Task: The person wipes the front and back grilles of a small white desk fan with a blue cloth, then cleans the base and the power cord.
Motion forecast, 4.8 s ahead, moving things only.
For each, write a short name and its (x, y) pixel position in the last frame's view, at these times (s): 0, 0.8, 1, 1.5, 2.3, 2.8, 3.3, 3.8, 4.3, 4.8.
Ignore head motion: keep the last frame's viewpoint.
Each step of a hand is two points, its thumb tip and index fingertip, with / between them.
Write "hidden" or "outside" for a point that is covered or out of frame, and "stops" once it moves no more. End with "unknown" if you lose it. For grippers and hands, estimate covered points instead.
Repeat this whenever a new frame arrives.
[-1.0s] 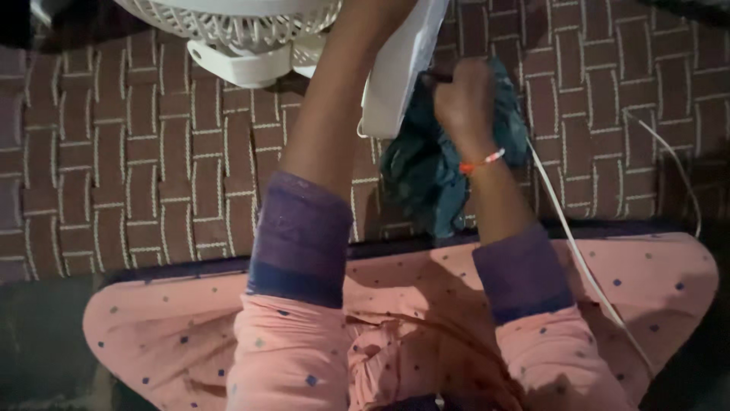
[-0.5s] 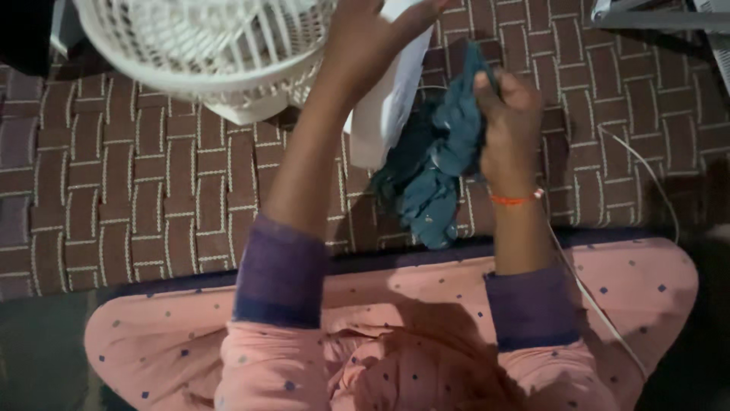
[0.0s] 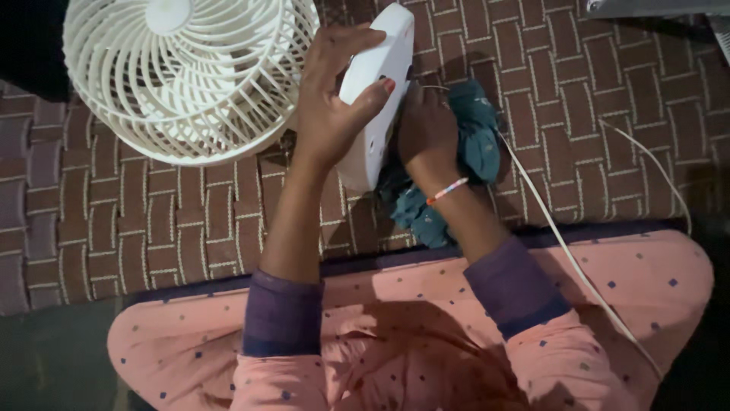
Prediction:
small white desk fan: (245, 74) (243, 66) (254, 81) (274, 46) (271, 59) (268, 43) (256, 39) (254, 45) (255, 56) (277, 36)
blue cloth: (451, 160) (432, 168) (434, 168) (439, 155) (455, 97) (442, 147) (427, 83) (438, 107) (416, 152) (408, 143)
left hand: (390, 88)/(378, 40) (383, 106)/(371, 54) (378, 117)/(363, 66) (393, 63)/(374, 3) (359, 133)/(317, 85) (350, 133)/(315, 83) (327, 148)/(298, 96) (349, 135)/(313, 84) (347, 121)/(296, 96) (309, 29)/(266, 34)
right hand: (411, 103)/(415, 88) (408, 79)/(411, 70) (415, 69)/(415, 62) (422, 84)/(416, 65) (373, 50)/(363, 35) (390, 95)/(388, 93) (298, 102)/(305, 95) (359, 52)/(362, 57) (377, 95)/(375, 103) (375, 110)/(361, 115)

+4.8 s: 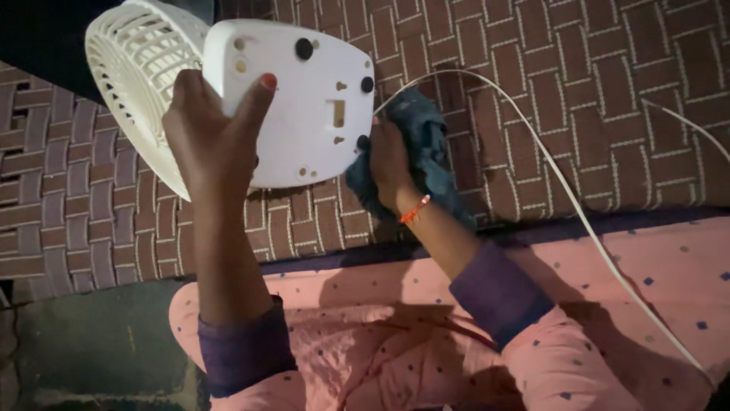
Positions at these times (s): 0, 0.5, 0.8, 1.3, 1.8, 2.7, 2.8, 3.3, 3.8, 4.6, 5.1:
small white desk fan: (234, 97) (228, 106) (229, 104) (234, 86) (223, 94) (266, 58) (264, 49) (268, 68) (278, 101) (320, 123) (321, 119)
blue cloth: (416, 154) (425, 167) (503, 159) (561, 192) (490, 139) (515, 125) (515, 127) (526, 140) (577, 137) (555, 138) (552, 138)
left hand: (265, 83)/(223, 96) (348, 102)/(295, 87) (386, 96)/(338, 84) (379, 45)/(369, 39) (329, 2)/(334, 10) (359, 68)/outside (362, 80)/(374, 5) (363, 139)/(363, 72) (357, 211)/(375, 173) (387, 228)/(401, 216) (385, 256)/(383, 205)
right hand: (376, 123)/(362, 130) (445, 119)/(441, 115) (663, 71)/(631, 83) (563, 74)/(539, 74) (390, 28)/outside (449, 54)/(417, 46) (451, 60)/(420, 48) (457, 86)/(452, 67) (542, 69)/(543, 36) (419, 69)/(427, 33) (418, 117)/(425, 83)

